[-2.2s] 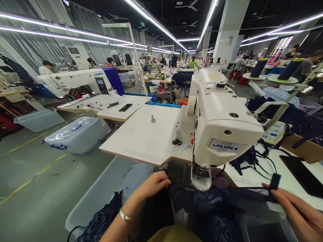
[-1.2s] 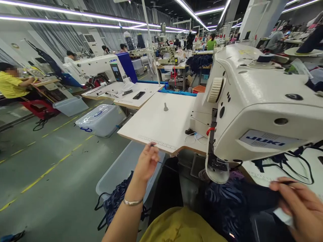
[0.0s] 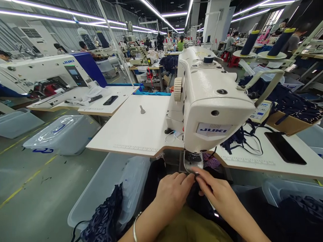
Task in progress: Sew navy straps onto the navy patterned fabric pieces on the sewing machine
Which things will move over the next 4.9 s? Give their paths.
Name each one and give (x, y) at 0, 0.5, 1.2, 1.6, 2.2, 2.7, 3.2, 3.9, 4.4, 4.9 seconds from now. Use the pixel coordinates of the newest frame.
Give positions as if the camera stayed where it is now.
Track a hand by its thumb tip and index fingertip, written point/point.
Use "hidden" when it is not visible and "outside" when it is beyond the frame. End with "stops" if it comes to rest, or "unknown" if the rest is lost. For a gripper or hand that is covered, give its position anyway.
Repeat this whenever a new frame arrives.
navy patterned garment with straps: (198, 198) (204, 196) (200, 201) (201, 196) (200, 197) (203, 198) (204, 200) (202, 192) (204, 185) (208, 186)
left hand: (192, 182)/(193, 176) (195, 184)/(195, 180) (194, 191)/(191, 195) (192, 185)/(193, 177) (198, 189)/(199, 192) (198, 187)/(198, 186) (201, 189)/(202, 189) (196, 176)/(192, 169) (197, 179)/(203, 169) (197, 173)/(200, 164)
right hand: (201, 180)/(192, 171) (205, 178)/(201, 169) (207, 191)/(197, 189) (201, 180)/(200, 186) (201, 181)/(195, 187) (205, 186)/(205, 188) (206, 192)/(208, 197) (201, 172)/(202, 173) (200, 158)/(200, 155) (200, 149)/(198, 149)

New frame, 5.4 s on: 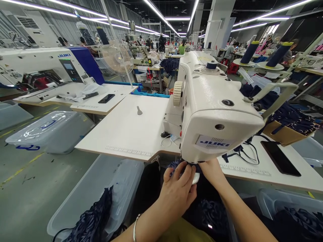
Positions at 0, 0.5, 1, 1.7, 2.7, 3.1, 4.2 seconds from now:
navy patterned garment with straps: (203, 198) (204, 197) (204, 201) (202, 200) (197, 203) (200, 213) (189, 213)
left hand: (195, 183)/(196, 168) (194, 183)/(196, 169) (195, 183)/(194, 168) (197, 185)/(194, 171) (182, 188)/(191, 189) (192, 207)/(187, 204) (189, 195)/(182, 200)
right hand: (197, 155)/(192, 149) (196, 155)/(191, 151) (197, 157)/(191, 153) (202, 163)/(199, 162) (209, 207)/(205, 209) (212, 209)/(207, 207) (202, 147)/(200, 145)

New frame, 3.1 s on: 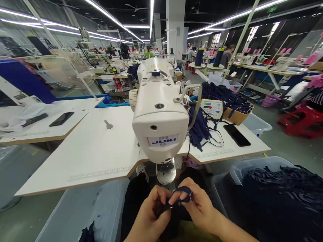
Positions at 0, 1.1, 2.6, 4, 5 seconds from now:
navy patterned garment with straps: (177, 210) (167, 214) (180, 210) (173, 208) (173, 207)
left hand: (171, 207)/(165, 207) (165, 197)/(160, 204) (174, 207)/(173, 205) (167, 195)/(171, 199) (168, 194)/(172, 199)
right hand: (184, 201)/(181, 201) (178, 145)/(177, 144) (175, 188)/(173, 190) (181, 196)/(173, 191) (181, 195)/(173, 191)

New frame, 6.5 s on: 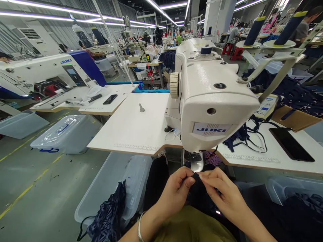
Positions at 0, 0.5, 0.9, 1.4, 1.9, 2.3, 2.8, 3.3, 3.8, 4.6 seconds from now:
left hand: (194, 177)/(193, 185) (195, 179)/(195, 186) (194, 179)/(197, 184) (193, 180)/(198, 184) (201, 184)/(202, 187) (198, 183)/(200, 187) (198, 182)/(198, 188) (192, 184)/(188, 193) (187, 168)/(190, 166) (192, 171)/(195, 175)
right hand: (207, 186)/(199, 179) (209, 188)/(201, 181) (215, 155)/(213, 151) (212, 140)/(209, 137) (204, 192)/(202, 180) (206, 187)/(201, 183) (205, 174)/(203, 180) (204, 165)/(204, 170) (206, 152)/(204, 153) (222, 168)/(219, 175)

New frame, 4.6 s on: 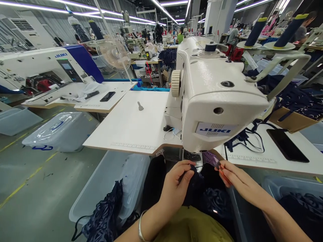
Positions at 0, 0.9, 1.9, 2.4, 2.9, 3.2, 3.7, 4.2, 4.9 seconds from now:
navy patterned garment with straps: (199, 191) (200, 193) (201, 191) (202, 190) (198, 187) (198, 189) (194, 192) (191, 190) (197, 191)
orange thread snips: (220, 171) (207, 177) (209, 175) (211, 177) (241, 152) (227, 152) stops
left hand: (191, 171)/(195, 176) (193, 174)/(199, 175) (194, 174)/(201, 174) (194, 173)/(198, 179) (192, 170)/(195, 172) (192, 171)/(196, 173) (191, 171)/(194, 169) (188, 169)/(193, 168) (195, 173)/(198, 174)
right hand: (221, 169)/(218, 175) (205, 183)/(200, 181) (205, 180)/(210, 191) (208, 181)/(206, 183) (214, 139)/(211, 138) (209, 137)/(209, 135) (208, 140)/(209, 135) (209, 140)/(207, 138) (209, 186)/(205, 178)

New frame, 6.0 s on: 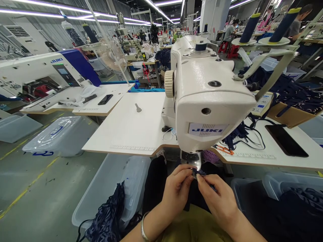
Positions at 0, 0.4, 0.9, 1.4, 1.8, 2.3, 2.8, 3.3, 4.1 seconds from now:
left hand: (191, 176)/(198, 178) (193, 177)/(200, 179) (191, 181)/(201, 177) (193, 178)/(199, 180) (192, 175)/(196, 177) (192, 175)/(196, 177) (193, 177)/(198, 182) (188, 182)/(199, 179) (188, 183)/(197, 177)
right hand: (201, 179)/(198, 184) (205, 185)/(204, 172) (202, 183)/(198, 169) (205, 180)/(198, 168) (209, 186)/(208, 175) (204, 184)/(202, 171) (204, 184)/(200, 171) (202, 184)/(196, 170) (202, 178)/(196, 180)

